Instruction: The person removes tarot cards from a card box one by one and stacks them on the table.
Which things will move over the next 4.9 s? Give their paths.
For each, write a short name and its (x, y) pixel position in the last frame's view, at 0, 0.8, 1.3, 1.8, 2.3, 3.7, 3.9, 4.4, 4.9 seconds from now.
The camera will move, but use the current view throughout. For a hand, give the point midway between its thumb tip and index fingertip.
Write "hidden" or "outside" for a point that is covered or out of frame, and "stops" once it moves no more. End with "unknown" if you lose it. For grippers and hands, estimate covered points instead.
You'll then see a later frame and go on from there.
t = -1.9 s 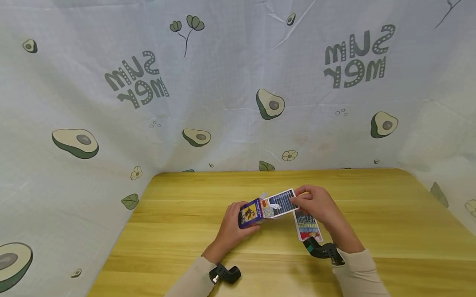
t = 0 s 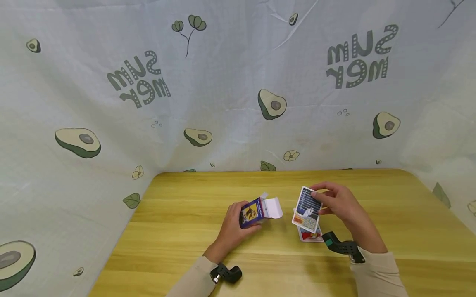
dark blue striped tarot card: (307, 210) (306, 212) (306, 211) (310, 216) (311, 218) (307, 223) stops
right hand: (321, 192) (327, 202) (327, 201) (328, 202) (326, 206) (322, 211) stops

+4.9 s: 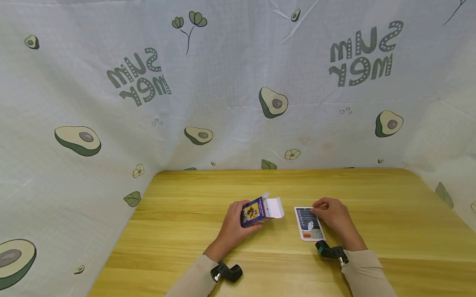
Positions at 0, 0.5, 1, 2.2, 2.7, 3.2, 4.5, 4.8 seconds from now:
right hand: (324, 210) (325, 207) (318, 200) (287, 195) (279, 205) (279, 209) (284, 208) (288, 207)

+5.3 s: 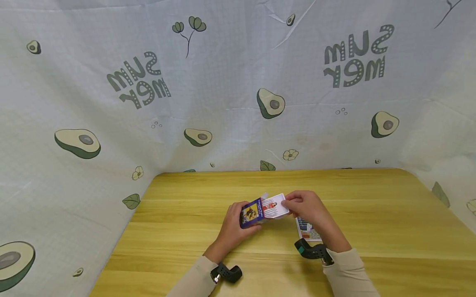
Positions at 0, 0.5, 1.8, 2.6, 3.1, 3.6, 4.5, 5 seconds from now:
white tarot card with small red figure: (275, 206) (281, 204) (295, 196) (305, 205) (307, 210) (311, 212) (310, 217) (308, 220)
right hand: (292, 203) (303, 199) (319, 188) (324, 191) (325, 199) (328, 197) (323, 203) (321, 207)

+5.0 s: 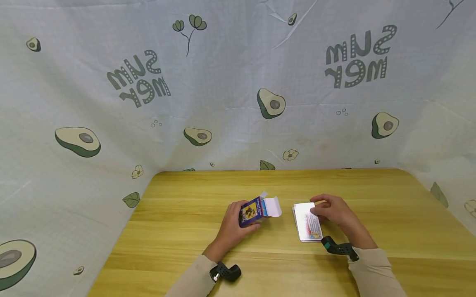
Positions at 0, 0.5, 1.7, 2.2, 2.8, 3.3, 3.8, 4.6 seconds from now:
right hand: (321, 208) (322, 209) (321, 211) (321, 211) (321, 211) (314, 202) (297, 199) (285, 207)

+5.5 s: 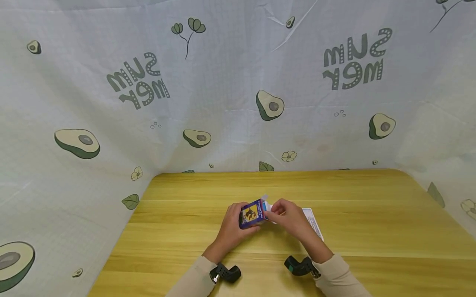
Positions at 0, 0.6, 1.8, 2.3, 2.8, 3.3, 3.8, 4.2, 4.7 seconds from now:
tarot card with red robe and blue sky: (266, 207) (268, 208) (274, 207) (279, 206) (287, 202) (296, 201) (304, 205) (310, 208) (314, 213)
right hand: (278, 214) (280, 214) (294, 206) (304, 201) (313, 198) (321, 194) (327, 194) (328, 195) (328, 198)

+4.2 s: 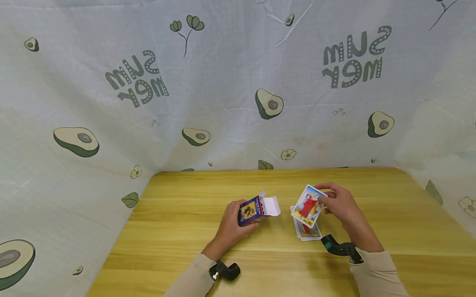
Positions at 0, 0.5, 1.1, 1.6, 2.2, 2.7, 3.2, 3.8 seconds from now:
tarot card with red robe and blue sky: (309, 206) (313, 212) (308, 219) (307, 221) stops
right hand: (327, 193) (327, 197) (319, 204) (319, 206) (320, 208) stops

